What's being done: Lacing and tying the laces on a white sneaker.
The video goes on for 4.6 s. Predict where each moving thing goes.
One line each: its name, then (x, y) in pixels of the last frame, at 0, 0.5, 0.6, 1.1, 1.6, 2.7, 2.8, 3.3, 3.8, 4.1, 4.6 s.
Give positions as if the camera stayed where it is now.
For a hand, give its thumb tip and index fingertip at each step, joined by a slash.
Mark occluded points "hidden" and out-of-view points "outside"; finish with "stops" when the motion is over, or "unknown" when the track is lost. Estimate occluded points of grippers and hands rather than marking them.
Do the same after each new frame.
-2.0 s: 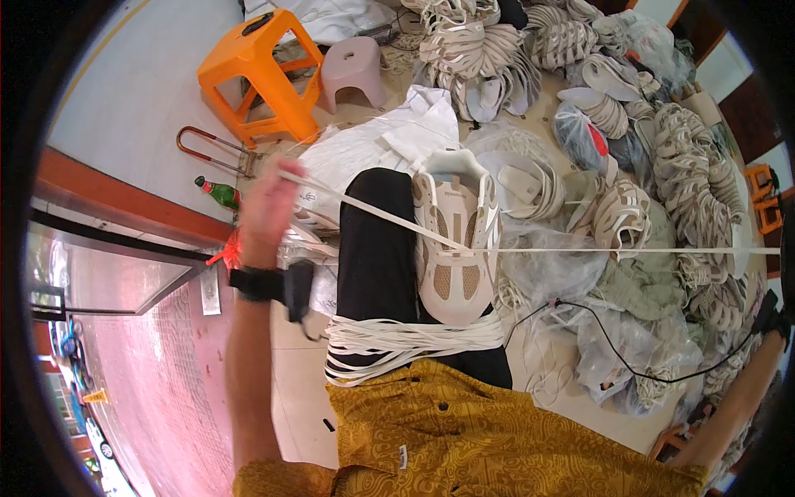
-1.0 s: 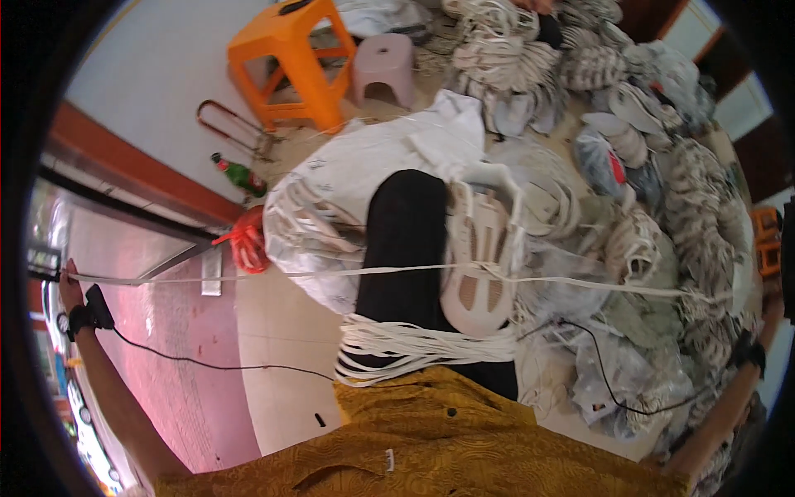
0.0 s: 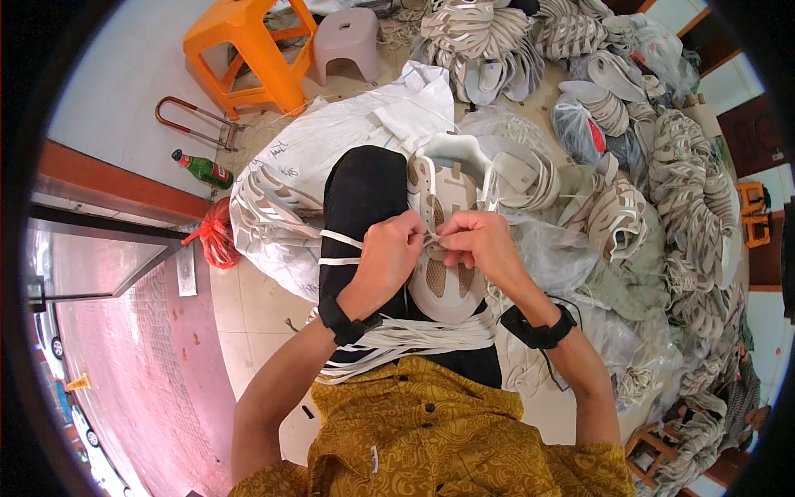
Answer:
flat white shoelace: (435, 241) (434, 240) (435, 243) (435, 248) (447, 254) (448, 263) (453, 258) (459, 259) (459, 261) (447, 250) (449, 239)
left hand: (417, 234)/(416, 230) (412, 237)/(410, 237) (414, 241)/(413, 239) (411, 237)/(415, 234) (416, 247)/(414, 240) (423, 238)/(417, 236) (445, 242)/(438, 240) (458, 235)/(455, 235) (452, 239)/(446, 239) (409, 185)/(405, 188) (252, 146)/(257, 143)
right hand: (449, 237)/(443, 239) (447, 237)/(442, 242) (449, 239)/(446, 244) (449, 247)/(445, 252) (473, 251)/(468, 247) (473, 257)/(469, 256) (473, 259)/(472, 258) (478, 252)/(485, 255) (479, 244)/(486, 232) (475, 244)/(477, 221) (625, 189)/(616, 182)

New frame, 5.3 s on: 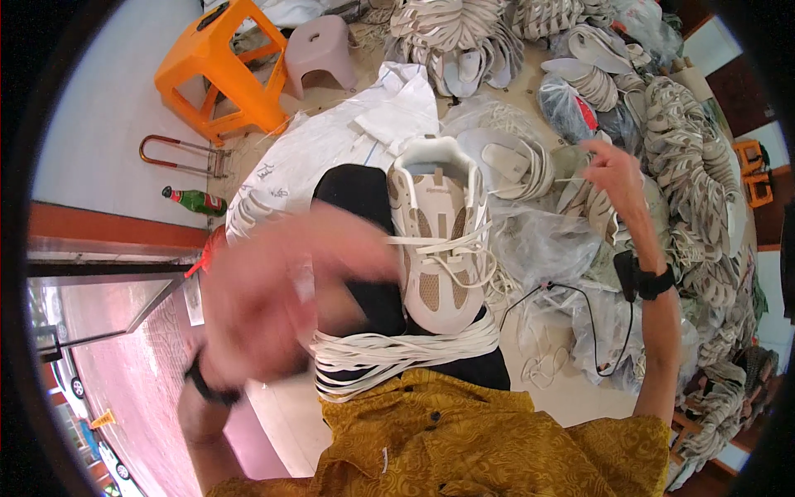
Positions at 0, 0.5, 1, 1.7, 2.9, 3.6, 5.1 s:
left hand: (315, 302)/(348, 263) outside (393, 244)/(395, 239) (359, 232)/(356, 235) (275, 209)/(276, 209) (217, 200)/(217, 232) (248, 196)/(265, 204)
right hand: (588, 173)/(585, 151) (463, 263)/(456, 245) (461, 247)/(453, 240) (534, 201)/(529, 196) (562, 190)/(557, 173) (573, 249)/(577, 239) (667, 191)/(659, 173)

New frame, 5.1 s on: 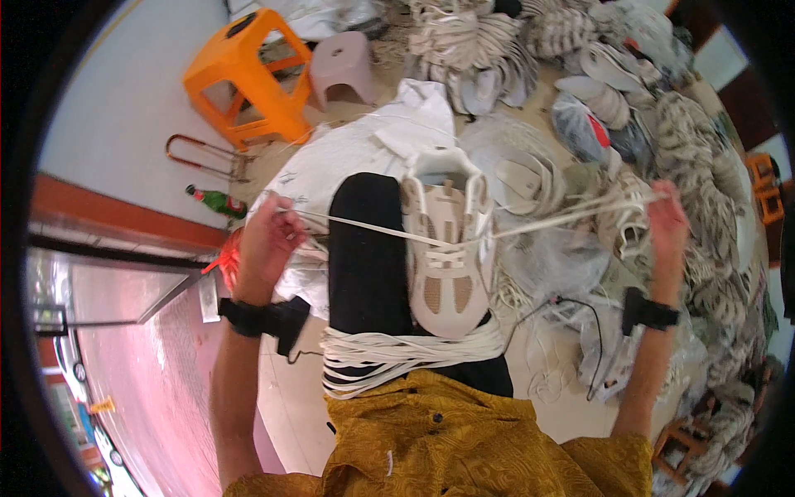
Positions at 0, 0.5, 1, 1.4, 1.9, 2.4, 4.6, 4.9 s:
flat white shoelace: (447, 251) (455, 245) (471, 248) (445, 255) (429, 249) (437, 258) (444, 245) (448, 244)
left hand: (273, 195)/(288, 204) (110, 253)/(119, 248) (95, 301)/(95, 294) (301, 222)/(312, 214) (410, 241)/(408, 240) (420, 255)/(421, 251) (422, 235)/(429, 239) (230, 172)/(245, 157)

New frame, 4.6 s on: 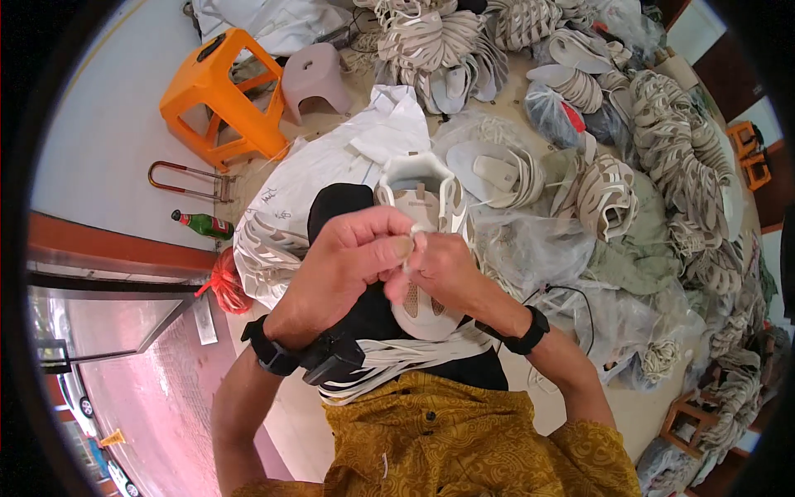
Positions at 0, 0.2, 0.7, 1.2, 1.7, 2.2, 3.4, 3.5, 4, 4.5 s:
left hand: (391, 239)/(399, 242) (210, 195)/(222, 180) (116, 263)/(115, 254) (340, 252)/(340, 244) (402, 260)/(403, 253) (409, 259)/(403, 253) (388, 241)/(389, 233) (381, 239)/(383, 231) (362, 236)/(367, 230) (307, 218)/(310, 217)
right hand: (409, 275)/(408, 259) (584, 158)/(572, 159) (721, 177)/(716, 172) (615, 156)/(612, 161) (452, 251)/(462, 246) (452, 252)/(453, 247) (458, 253)/(451, 245) (458, 252)/(452, 245) (453, 240)/(459, 229) (469, 227)/(478, 220)

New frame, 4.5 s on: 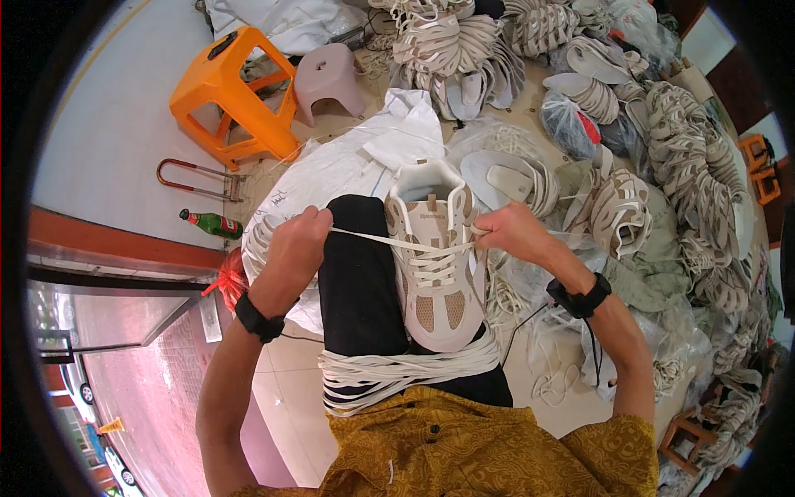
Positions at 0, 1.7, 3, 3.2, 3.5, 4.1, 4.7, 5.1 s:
flat white shoelace: (435, 261) (434, 265) (430, 272) (438, 267) (431, 275) (438, 276) (432, 282) (428, 285)
left hand: (317, 229)/(320, 228) (181, 234)/(182, 219) (411, 268)/(412, 259) (408, 267)/(409, 255) (405, 262)/(400, 262) (425, 258)/(421, 256) (440, 255)/(443, 256) (422, 256)/(419, 257)
right hand: (482, 243)/(491, 237) (565, 212)/(560, 212) (438, 274)/(436, 267) (464, 258)/(459, 256) (470, 266)/(466, 261) (463, 263)/(466, 257) (461, 261)/(468, 261) (459, 262)/(448, 236)

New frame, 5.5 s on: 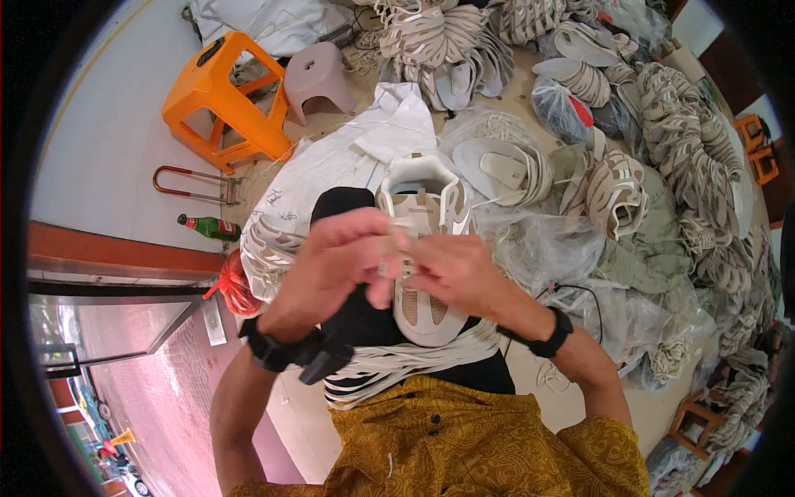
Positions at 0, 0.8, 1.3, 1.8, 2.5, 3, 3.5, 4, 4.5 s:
white and beige sneaker: (426, 250) (426, 250) (431, 243) (431, 245) (430, 248) (427, 246) (427, 246) (434, 243) (444, 242)
flat white shoelace: (410, 258) (426, 243) (431, 246) (428, 248) (418, 247) (426, 246) (407, 261) (419, 245) (407, 252)
left hand: (386, 237)/(397, 244) (176, 212)/(182, 207) (399, 244)/(407, 235) (394, 254)/(394, 251) (313, 210)/(315, 209) (339, 199)/(342, 178) (288, 120)/(333, 131) (137, 229)/(145, 220) (125, 263)/(122, 253)
right hand: (418, 273)/(407, 250) (702, 154)/(694, 150) (646, 125)/(635, 125) (714, 150)/(708, 143) (693, 149)/(685, 145) (716, 146)/(709, 142) (664, 75)/(648, 58) (409, 221)/(393, 210) (723, 140)/(714, 126)

